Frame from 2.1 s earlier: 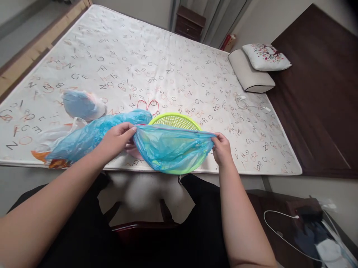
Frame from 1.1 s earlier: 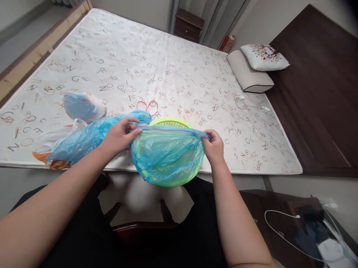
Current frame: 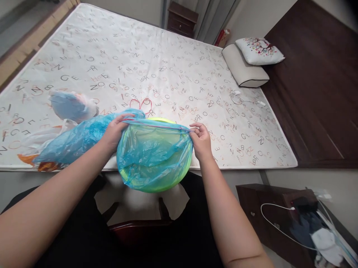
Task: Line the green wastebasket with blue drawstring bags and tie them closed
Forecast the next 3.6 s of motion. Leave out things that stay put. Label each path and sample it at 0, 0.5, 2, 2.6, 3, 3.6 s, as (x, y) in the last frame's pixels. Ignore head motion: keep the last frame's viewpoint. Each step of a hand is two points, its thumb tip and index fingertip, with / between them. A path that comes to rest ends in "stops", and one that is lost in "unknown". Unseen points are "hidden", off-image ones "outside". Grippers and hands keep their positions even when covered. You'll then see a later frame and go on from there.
green wastebasket: (156, 154) (150, 160) (151, 152) stops
blue drawstring bag: (155, 154) (153, 160) (165, 150) (161, 151) stops
blue drawstring bag: (83, 139) (83, 139) (110, 135) (116, 107) (119, 112) (119, 112)
left hand: (134, 123)/(135, 117) (140, 130)/(142, 127) (114, 142)/(117, 137) (105, 114)/(109, 114) (110, 130)/(112, 129) (107, 133)/(103, 127)
right hand: (189, 132)/(190, 127) (181, 135)/(180, 131) (175, 130)/(177, 128) stops

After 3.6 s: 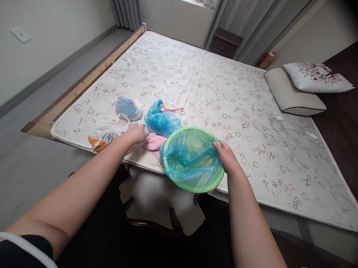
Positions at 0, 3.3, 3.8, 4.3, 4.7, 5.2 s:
green wastebasket: (194, 159) (174, 158) stops
blue drawstring bag: (192, 159) (173, 160) stops
white and orange plastic bag: (107, 134) (181, 164) (184, 165) (178, 157) stops
left hand: (149, 133)/(145, 127) (180, 165)/(177, 158) (182, 156)/(180, 154) (175, 168)/(178, 164) (172, 170)/(177, 167) (165, 169)/(174, 164)
right hand: (213, 142)/(211, 141) (198, 143)/(195, 139) stops

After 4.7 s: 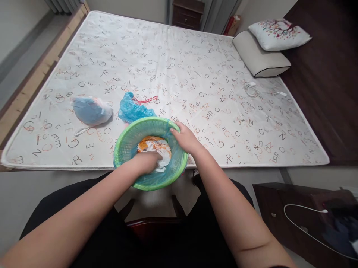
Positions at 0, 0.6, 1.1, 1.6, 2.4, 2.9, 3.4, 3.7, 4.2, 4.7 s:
left hand: (157, 164)/(163, 160) (150, 165)/(159, 157) (154, 153)/(156, 153) (157, 150)/(160, 151) (152, 166)/(157, 162) (154, 151)/(155, 149) (158, 165)/(161, 154) (158, 170)/(161, 149) (158, 167)/(161, 151) (159, 170)/(161, 153)

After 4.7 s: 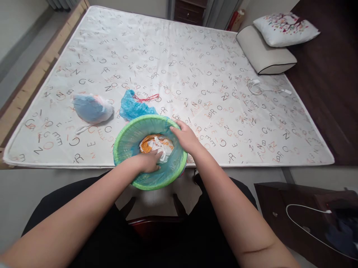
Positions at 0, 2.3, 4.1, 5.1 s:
green wastebasket: (150, 152) (151, 152) (158, 146) (162, 133)
blue drawstring bag: (152, 154) (152, 154) (158, 147) (162, 133)
white and orange plastic bag: (159, 146) (158, 146) (159, 149) (163, 136)
left hand: (160, 169)/(162, 152) (162, 162)/(162, 155) (138, 129)/(135, 127) (137, 119)/(139, 117)
right hand: (171, 126)/(168, 125) (171, 127)/(169, 126) (188, 125)/(190, 123) (189, 118)/(187, 115)

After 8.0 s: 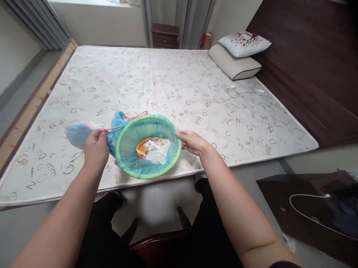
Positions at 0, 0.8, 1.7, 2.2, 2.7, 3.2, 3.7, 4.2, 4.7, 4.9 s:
blue drawstring bag: (146, 147) (148, 151) (158, 142) (151, 140) (150, 145) (149, 158) (148, 165) (148, 161) (148, 158) (149, 156)
left hand: (106, 132)/(110, 134) (127, 129)/(132, 130) (121, 133)/(126, 131) (74, 128)/(83, 120) (89, 121)/(99, 119) (143, 141)/(148, 142) (149, 147)/(147, 149) (129, 132)/(137, 135) (129, 132)/(136, 142) (136, 137)/(140, 142)
right hand: (174, 133)/(175, 136) (170, 132)/(170, 136) (192, 112)/(193, 109) (191, 111)/(196, 110) (184, 112)/(182, 109) (146, 149)/(143, 127) (144, 157)/(125, 144) (142, 146)/(146, 143) (144, 151)/(145, 147) (149, 135)/(147, 138)

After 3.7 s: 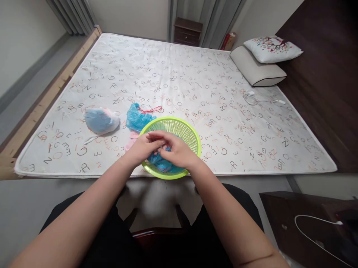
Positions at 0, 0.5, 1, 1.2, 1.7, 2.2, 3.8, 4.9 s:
blue drawstring bag: (164, 159) (164, 155) (165, 153) (167, 151) (170, 155) (174, 153) (170, 159) (172, 154)
left hand: (167, 141)/(164, 144) (150, 124)/(156, 128) (151, 124)/(156, 135) (158, 130)/(159, 135) (173, 145)/(173, 135) (175, 154)/(178, 133) (171, 149)/(165, 154) (166, 142)/(166, 146)
right hand: (162, 151)/(147, 135) (161, 140)/(163, 137) (161, 145)/(162, 141) (169, 130)/(166, 133) (167, 131)/(163, 130) (188, 117)/(187, 121) (160, 145)/(156, 142) (168, 139)/(163, 124)

